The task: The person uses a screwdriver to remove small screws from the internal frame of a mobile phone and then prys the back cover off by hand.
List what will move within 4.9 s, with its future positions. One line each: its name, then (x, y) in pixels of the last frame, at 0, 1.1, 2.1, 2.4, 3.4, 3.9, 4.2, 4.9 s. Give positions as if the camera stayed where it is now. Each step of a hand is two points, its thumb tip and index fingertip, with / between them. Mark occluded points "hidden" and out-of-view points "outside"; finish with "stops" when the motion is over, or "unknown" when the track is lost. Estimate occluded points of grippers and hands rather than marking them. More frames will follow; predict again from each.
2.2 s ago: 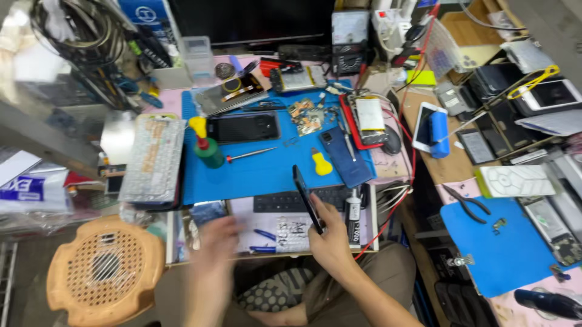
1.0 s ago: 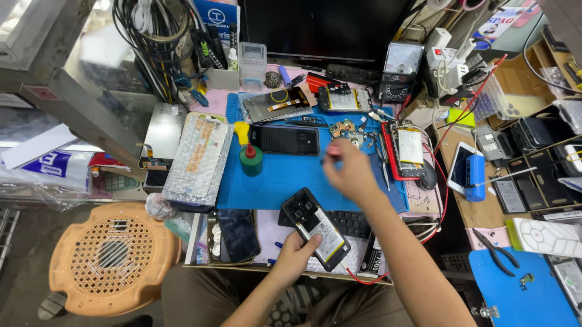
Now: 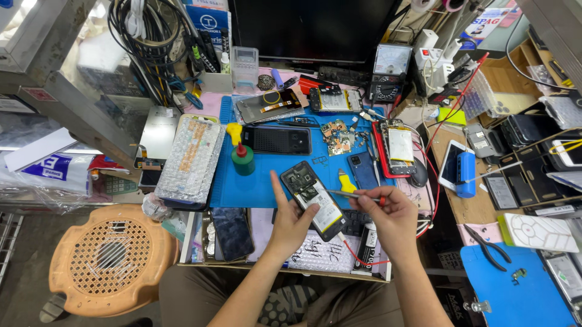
black smartphone with exposed battery: (314, 201) (320, 207) (320, 207) (320, 207) (332, 213) (332, 213) (328, 211) (310, 201)
small red-capped screwdriver: (353, 195) (344, 213) (342, 220) (346, 221) (348, 216) (359, 205) hidden hidden
red charging cable: (360, 261) (364, 264) (364, 264) (366, 266) (370, 275) hidden hidden hidden
left hand: (315, 206)/(282, 175) (318, 209)/(318, 210) (315, 210)/(318, 211) (322, 215)/(323, 210) (333, 226)/(300, 180) (343, 228)/(318, 184) (343, 231)/(321, 187) (339, 228)/(312, 186)
right hand: (365, 199)/(367, 195) (364, 218)/(366, 213) (361, 229)/(364, 223) (365, 228)/(368, 222) (359, 223)/(362, 212) (370, 231)/(377, 211) (377, 222)/(375, 201) (378, 226)/(386, 200)

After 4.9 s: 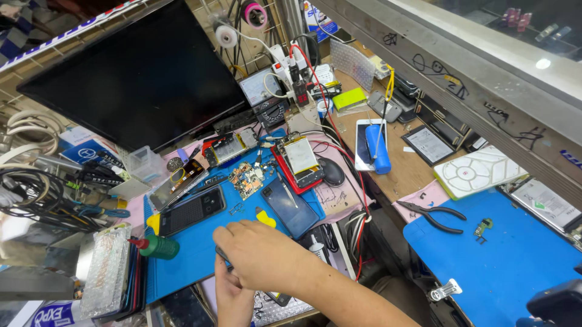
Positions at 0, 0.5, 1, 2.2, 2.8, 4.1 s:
black smartphone with exposed battery: (227, 259) (256, 277) (270, 293) (237, 250) (239, 261) (242, 291)
left hand: (260, 271)/(225, 244) (261, 268)/(229, 243) (260, 269)/(228, 243) (253, 271)/(221, 242) (251, 271)/(220, 244) (241, 298)/(205, 288)
right hand: (232, 273)/(227, 246) (225, 261)/(232, 244) (225, 270)/(223, 248) (235, 276)/(237, 268) (226, 276)/(220, 267) (233, 250)/(228, 242)

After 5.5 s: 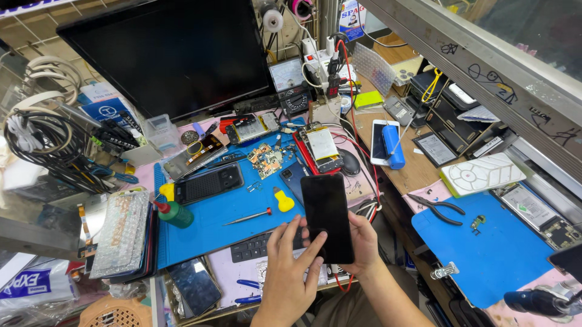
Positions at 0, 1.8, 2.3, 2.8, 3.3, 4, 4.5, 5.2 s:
black smartphone with exposed battery: (327, 218) (375, 204) (369, 205) (359, 216) (306, 236) (299, 241) (293, 245) (286, 236)
red charging cable: (345, 289) (366, 275) (368, 277) (368, 281) hidden hidden hidden hidden
right hand: (351, 211)/(311, 211) (401, 201)/(361, 184) (396, 203)/(355, 188) (381, 223)/(343, 203) (308, 267)/(310, 217) (298, 278)/(316, 217) (294, 282)/(293, 241) (292, 270)/(300, 221)

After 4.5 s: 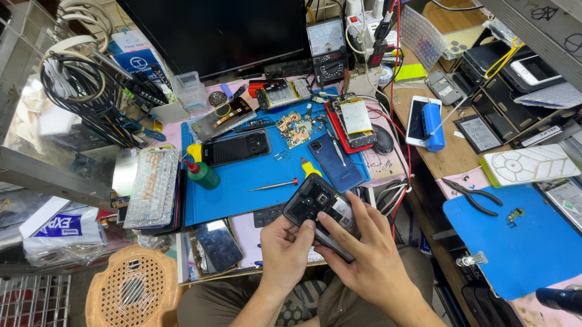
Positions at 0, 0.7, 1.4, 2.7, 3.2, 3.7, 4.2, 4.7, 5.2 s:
black smartphone with exposed battery: (323, 214) (315, 205) (343, 212) (345, 225) (328, 215) (323, 214) (315, 217) stops
left hand: (310, 223)/(317, 217) (310, 211)/(314, 204) (338, 215)/(323, 161) (333, 228)/(333, 189) (318, 218)/(312, 177) (309, 225)/(314, 209) (297, 220)/(307, 213) (293, 213)/(307, 210) (294, 213)/(307, 213)
right hand: (321, 251)/(326, 210) (320, 239)/(334, 190) (375, 211)/(334, 186) (369, 217)/(327, 196) (326, 250)/(335, 205) (315, 250)/(322, 212) (311, 251)/(315, 214) stops

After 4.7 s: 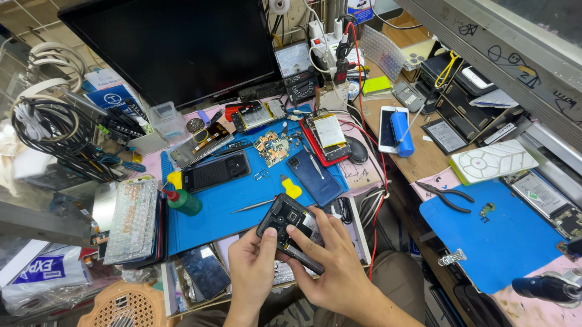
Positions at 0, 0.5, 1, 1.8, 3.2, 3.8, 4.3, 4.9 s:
black smartphone with exposed battery: (293, 229) (292, 228) (328, 215) (325, 220) (327, 219) (283, 209) (274, 203) (292, 220)
red charging cable: hidden hidden (359, 279) (344, 285) (346, 286) (328, 259) (315, 239) (346, 272)
left hand: (271, 230)/(285, 226) (272, 230)/(285, 228) (327, 239)/(315, 199) (328, 249)/(317, 195) (337, 245)/(310, 194) (289, 211)/(286, 207) (273, 200)/(269, 190) (293, 222)/(292, 211)
right hand: (290, 263)/(289, 228) (293, 262)/(290, 227) (349, 211)/(322, 207) (338, 215)/(315, 198) (350, 211)/(317, 206) (325, 226)/(312, 218) (317, 237)/(310, 244) (317, 225)/(315, 210)

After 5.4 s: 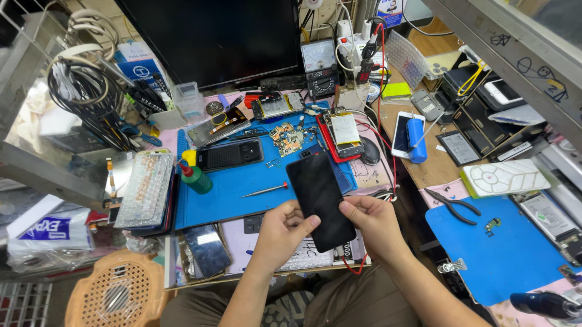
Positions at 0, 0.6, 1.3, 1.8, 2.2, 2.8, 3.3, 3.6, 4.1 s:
black smartphone with exposed battery: (321, 202) (345, 206) (365, 209) (356, 219) (355, 220) (361, 224) (362, 225) (359, 232) (342, 239)
red charging cable: (356, 271) (365, 272) (379, 269) (390, 278) (394, 278) (402, 273) (402, 271) (406, 277) (393, 276)
left hand: (317, 218)/(314, 211) (343, 220)/(340, 212) (355, 226)/(341, 201) (353, 215)/(334, 178) (353, 214)/(330, 182) (343, 216)/(334, 193) (346, 220)/(335, 197) (341, 224)/(327, 198) (312, 226)/(311, 213)
right hand: (343, 206)/(338, 203) (365, 227)/(353, 220) (389, 208)/(360, 204) (359, 241)/(354, 215) (362, 237)/(354, 216) (389, 225)/(357, 215) (393, 223)/(352, 213) (392, 230)/(348, 222) (375, 239)/(343, 239)

